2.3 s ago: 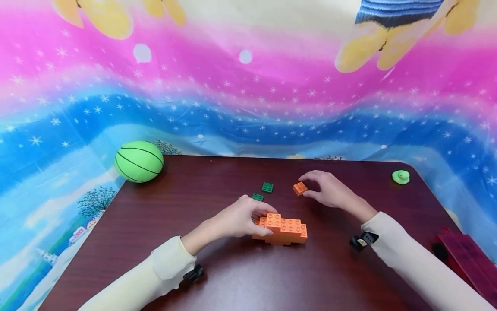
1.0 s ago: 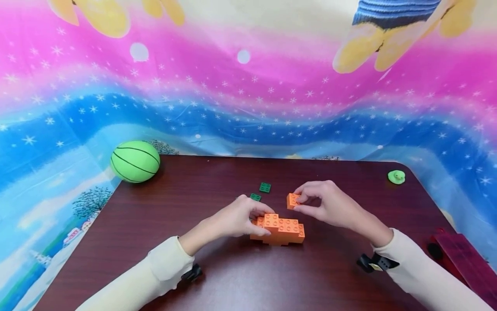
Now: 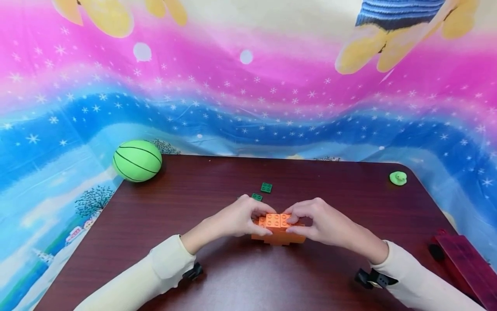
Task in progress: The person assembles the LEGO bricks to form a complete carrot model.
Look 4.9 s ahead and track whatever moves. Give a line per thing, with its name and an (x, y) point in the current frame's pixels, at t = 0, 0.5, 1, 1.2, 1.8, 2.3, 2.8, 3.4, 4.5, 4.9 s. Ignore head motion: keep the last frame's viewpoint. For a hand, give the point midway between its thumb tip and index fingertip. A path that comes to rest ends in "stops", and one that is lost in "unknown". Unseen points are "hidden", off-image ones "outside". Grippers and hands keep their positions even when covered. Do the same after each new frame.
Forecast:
green square LEGO plate: (266, 187) (266, 187) (266, 187) (266, 187) (266, 187) (266, 187) (277, 191) (297, 207) (293, 216) (293, 216)
left hand: (271, 227) (272, 227) (272, 227) (272, 227) (270, 223) (270, 223) (273, 220) (274, 220) (272, 219) (243, 194)
right hand: (282, 230) (283, 231) (284, 233) (284, 233) (278, 208) (261, 190) (270, 194) (291, 216) (285, 223) (284, 224)

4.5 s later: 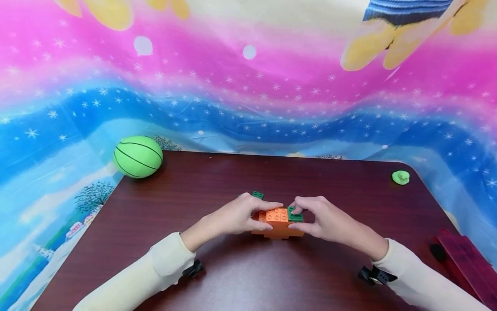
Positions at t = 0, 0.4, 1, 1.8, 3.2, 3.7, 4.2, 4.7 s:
green square LEGO plate: hidden (245, 199) (243, 199) (226, 209) (266, 213) stops
left hand: (274, 217) (245, 192) (239, 199) (225, 213) (266, 217) (267, 217) (267, 208) (246, 220)

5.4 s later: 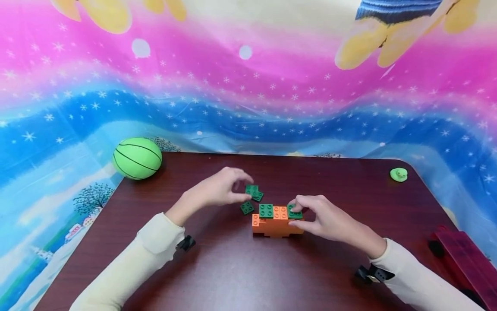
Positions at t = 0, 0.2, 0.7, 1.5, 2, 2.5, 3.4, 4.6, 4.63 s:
green square LEGO plate: (258, 197) hidden hidden hidden hidden hidden hidden (301, 195) (302, 196)
green square LEGO plate: (252, 190) (266, 187) (280, 210) stops
left hand: (248, 193) (262, 191) (274, 214) stops
right hand: (286, 220) (286, 220) (285, 222) (284, 221) (282, 221) (271, 193) (263, 195) (293, 198) (294, 199)

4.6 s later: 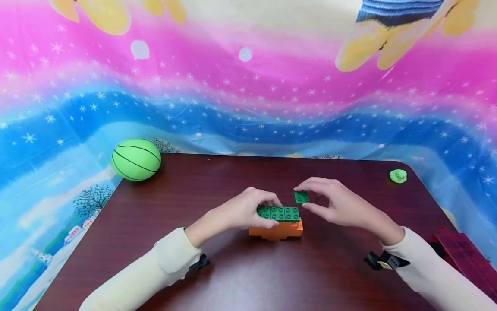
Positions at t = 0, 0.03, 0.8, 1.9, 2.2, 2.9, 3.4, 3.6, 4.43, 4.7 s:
green square LEGO plate: (301, 197) (302, 198) (299, 213) (300, 214) stops
green square LEGO plate: hidden hidden hidden hidden (247, 209) (242, 209) (249, 200) (250, 207) (257, 210) (257, 211)
left hand: (276, 217) (276, 217) (278, 217) (279, 211) (254, 192) (242, 211) (248, 205) (250, 209) (258, 214) (259, 216)
right hand: (294, 200) (295, 201) (295, 218) (285, 219) (278, 220) (275, 221) stops

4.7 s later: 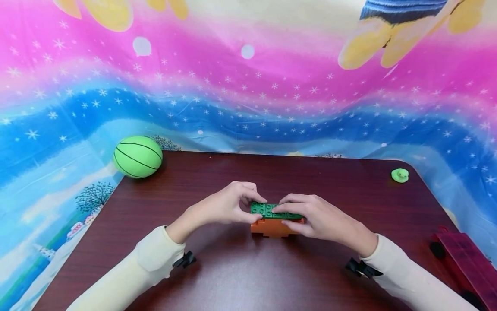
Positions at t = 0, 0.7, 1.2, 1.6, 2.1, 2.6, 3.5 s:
orange LEGO carrot body: (276, 227) (276, 227) (277, 228) (277, 227) (278, 226) (279, 219) (281, 201)
small orange LEGO brick: hidden hidden hidden hidden hidden (287, 206) (288, 180)
green square LEGO plate: (290, 216) (290, 216) (290, 216) (290, 216) (291, 211) (292, 197) (295, 173)
green square LEGO plate: (298, 215) (300, 214) (302, 211) (302, 210) (302, 209) (302, 193) (304, 169)
green square LEGO plate: (268, 210) (268, 210) (268, 210) (268, 210) (269, 211) (268, 197) (268, 172)
green square LEGO plate: (258, 209) (258, 208) (259, 209) (258, 208) (258, 208) (258, 193) (259, 168)
green square LEGO plate: (277, 214) (277, 214) (277, 214) (277, 214) (280, 210) (280, 196) (281, 173)
left hand: (260, 214) (259, 214) (262, 214) (264, 214) (258, 214) (258, 216) (260, 198)
right hand: (274, 219) (274, 219) (287, 217) (289, 219) (292, 216) (296, 214) (294, 200)

